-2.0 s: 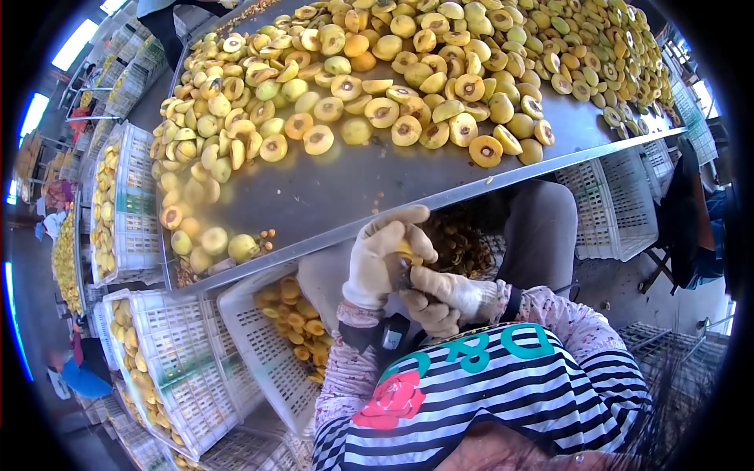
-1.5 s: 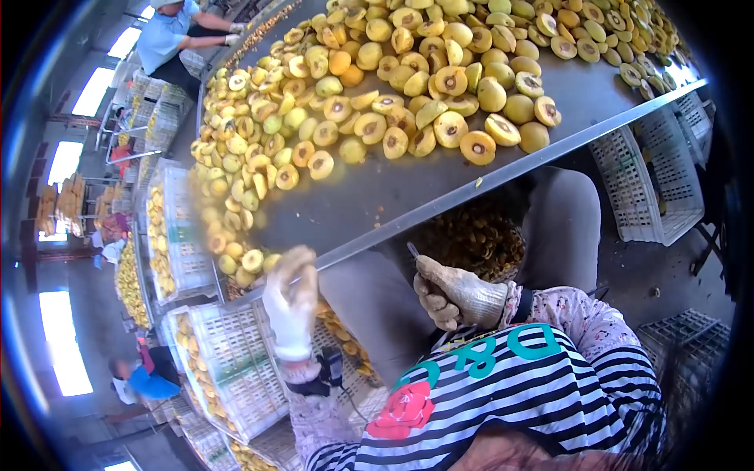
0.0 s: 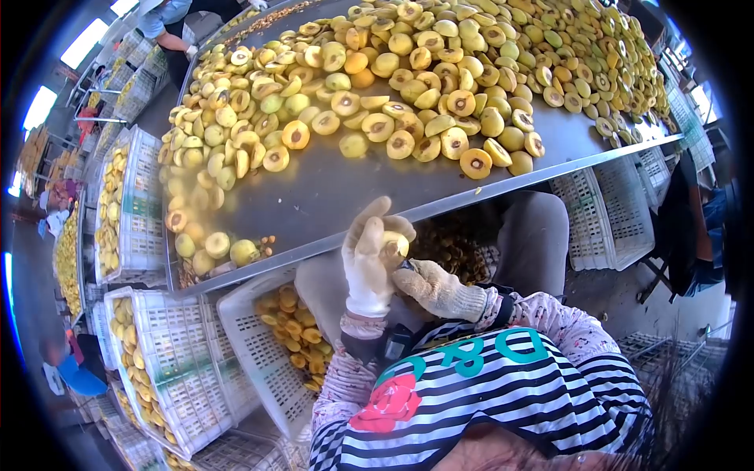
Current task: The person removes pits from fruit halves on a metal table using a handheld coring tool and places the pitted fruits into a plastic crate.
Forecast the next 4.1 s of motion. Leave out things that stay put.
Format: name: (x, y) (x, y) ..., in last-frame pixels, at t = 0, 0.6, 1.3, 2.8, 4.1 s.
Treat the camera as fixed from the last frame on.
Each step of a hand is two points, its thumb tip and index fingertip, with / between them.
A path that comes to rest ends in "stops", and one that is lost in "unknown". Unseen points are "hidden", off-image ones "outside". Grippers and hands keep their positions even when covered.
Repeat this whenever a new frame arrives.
metal loop coring tool: (404, 264) (405, 269) (390, 277) (422, 259) (464, 227)
yellow peach half: (395, 245) (392, 253) (394, 261) hidden hidden
greenish-yellow peach half: (353, 145) (353, 145) (353, 145) (411, 241) hidden
left hand: (374, 220)/(385, 205) (376, 228)/(389, 206) (375, 228)/(394, 207) (396, 223)/(419, 218) (401, 144)/(413, 122)
right hand: (393, 278)/(391, 282) (395, 284)/(395, 289) (396, 276)/(412, 309) (420, 270)/(417, 280) (463, 240)/(465, 269)

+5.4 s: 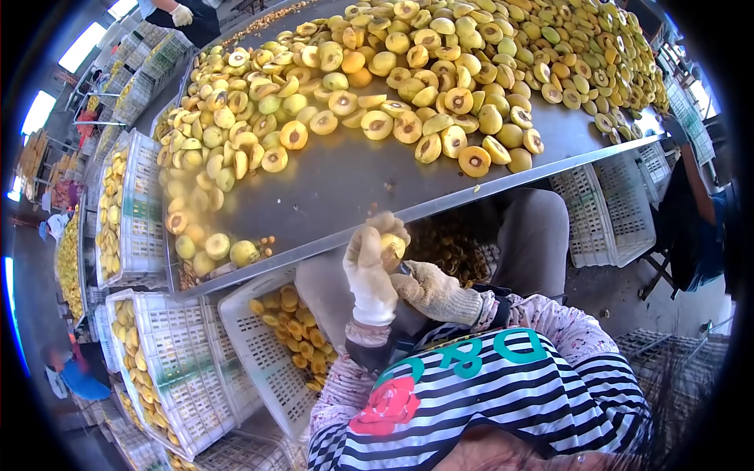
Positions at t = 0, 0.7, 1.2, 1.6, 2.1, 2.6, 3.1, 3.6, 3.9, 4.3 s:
metal loop coring tool: (402, 266) (430, 276) (454, 233) (468, 221) (421, 251) (411, 258) (405, 262) (404, 276) (406, 251) (456, 226)
yellow peach half: (392, 246) (409, 247) hidden hidden hidden hidden hidden hidden hidden hidden
yellow peach half: (428, 148) (428, 148) (428, 148) (426, 167) (405, 238) (395, 239) (405, 242) (390, 252) (316, 281) hidden
left hand: (369, 229)/(384, 217) (389, 222)/(404, 208) (414, 155)/(427, 134) (429, 170)/(435, 144) (390, 217)/(404, 211) (378, 219)/(398, 222) (387, 236)/(406, 235) (356, 218)/(376, 228) (285, 267)/(309, 265) (363, 234)/(358, 224)
right hand: (389, 278)/(392, 282) (448, 257)/(457, 296) (455, 246)/(460, 274) (467, 235)/(470, 262) (418, 263)/(418, 280) (400, 266)/(405, 281) (413, 258)/(427, 294) (426, 265)/(433, 305) (411, 260)/(421, 291) (453, 236)/(456, 263)

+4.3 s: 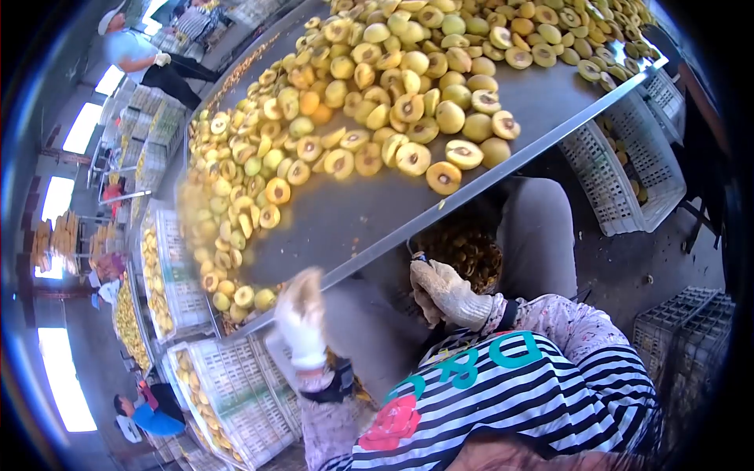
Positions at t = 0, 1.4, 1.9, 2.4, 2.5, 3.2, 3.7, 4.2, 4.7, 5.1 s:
metal loop coring tool: (416, 254) (377, 299) (385, 305) (382, 318) (376, 318) (383, 313) (385, 284) (413, 256) (381, 278) (381, 289)
orange-yellow peach half: (443, 178) (357, 290) (366, 293) (376, 305) (375, 304) (385, 293) (330, 324) hidden hidden hidden
yellow peach half: hidden hidden hidden hidden hidden hidden hidden hidden (333, 248) (359, 278)
left hand: (322, 286)/(321, 276) (332, 276)/(342, 262) (347, 280)/(361, 264) (371, 293)/(391, 283) (369, 289)/(389, 280) (375, 277)/(393, 269) (306, 307)/(315, 293) (257, 230)/(250, 219) (345, 247)/(336, 233) (327, 268)/(350, 256)
right hand: (414, 265)/(422, 290) (362, 319)/(376, 309) (372, 322)/(382, 319) (374, 326)/(391, 335) (375, 322)/(392, 343) (395, 302)/(404, 335) (402, 278)/(408, 313) (422, 262)/(427, 296) (386, 295)/(391, 307) (370, 301)/(382, 303)

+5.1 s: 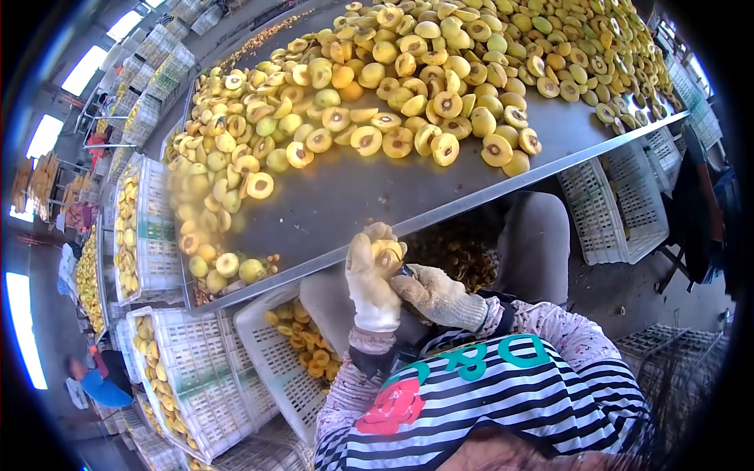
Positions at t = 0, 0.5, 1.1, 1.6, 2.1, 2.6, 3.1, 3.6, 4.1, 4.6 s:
metal loop coring tool: (403, 270) (396, 270) (407, 278) (387, 292) (392, 294) (390, 294) (415, 271) (431, 244) (410, 248) (401, 266)
yellow peach half: (388, 253) (384, 244) (399, 259) (381, 275) (386, 283) (394, 270) (363, 274) hidden hidden hidden
yellow peach half: (259, 185) (259, 185) (259, 185) (259, 185) (259, 185) (259, 185) (259, 185) (259, 185) (287, 189) (384, 252)
left hand: (356, 237)/(380, 229) (375, 246)/(380, 220) (382, 248)/(393, 222) (362, 260)/(375, 232) (388, 270)/(414, 254) (384, 246)/(398, 225) (343, 245)/(354, 227) (255, 233)/(257, 229) (294, 191)/(283, 179) (358, 237)/(387, 229)
right hand: (394, 280)/(397, 286) (392, 285)/(391, 300) (399, 289)/(415, 309) (388, 296)/(410, 320) (389, 300)/(404, 325) (404, 285)/(411, 323) (434, 266)/(441, 307) (439, 258)/(439, 288) (414, 267)/(422, 285) (394, 279)/(398, 292)

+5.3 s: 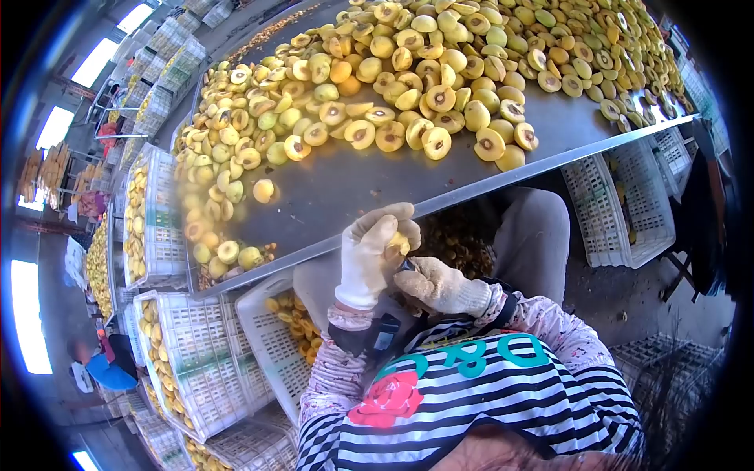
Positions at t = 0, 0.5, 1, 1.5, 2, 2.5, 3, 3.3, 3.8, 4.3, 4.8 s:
metal loop coring tool: (405, 265) (389, 279) (384, 282) (402, 245) (387, 251) (380, 263) (367, 278) (379, 273) (389, 272) (384, 275) (391, 274)
yellow peach half: (397, 244) (385, 263) (361, 254) hidden hidden hidden hidden hidden hidden hidden hidden
yellow peach half: (264, 191) (264, 191) (264, 191) (264, 191) (323, 219) (364, 248) (343, 263) (360, 259) (375, 254) (369, 264) (381, 256)
left hand: (389, 220)/(405, 212) (383, 245)/(402, 235) (335, 227)/(349, 215) (253, 214)/(256, 207) (314, 213)/(319, 201) (338, 246)/(360, 227) (326, 256)/(342, 252) (337, 240)/(363, 247) (350, 238)/(373, 241) (362, 250)/(372, 247) (376, 236)/(391, 246)
right hand: (394, 278)/(395, 289) (384, 289)/(398, 308) (402, 266)/(409, 305) (414, 249)/(415, 287) (394, 267)/(406, 288) (371, 275)/(378, 294) (359, 295)/(365, 302) (366, 288)/(373, 293) (375, 288)/(378, 296) (374, 290)/(379, 299) (371, 286)/(382, 286)

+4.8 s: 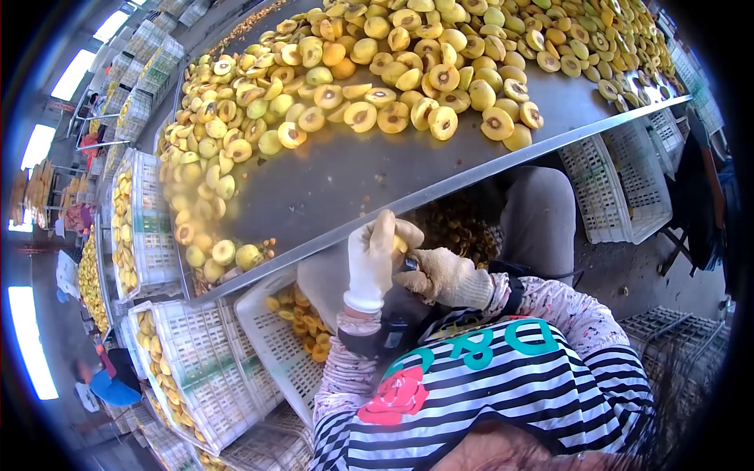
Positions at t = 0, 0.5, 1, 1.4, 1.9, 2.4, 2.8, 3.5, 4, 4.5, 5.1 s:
metal loop coring tool: (410, 263) (412, 261) (414, 269) (396, 274) (399, 274) (471, 195) (464, 217) (415, 243) (408, 233) (419, 266) (420, 242)
yellow peach half: (399, 244) (399, 244) (410, 250) (388, 249) (370, 247) hidden hidden hidden hidden hidden hidden
yellow peach half: hidden hidden hidden hidden hidden hidden hidden (391, 242) (390, 236) (380, 241) (409, 226)
left hand: (395, 222)/(409, 232) (380, 216)/(406, 212) (392, 239)/(409, 235) (362, 235)/(391, 213) (339, 227)/(363, 207) (316, 263)/(305, 257) (361, 121)/(359, 98) (383, 239)/(380, 227) (374, 234)/(389, 224) (361, 233)/(379, 217) (380, 203)/(403, 199)
right hand: (392, 277)/(399, 276) (406, 270)/(420, 295) (404, 278)/(420, 297) (408, 260)/(418, 298) (419, 253)/(431, 295) (472, 206)/(472, 241) (473, 241)/(470, 251) (413, 254)/(408, 267) (399, 252)/(406, 230) (411, 289)/(412, 279) (412, 256)/(409, 262)

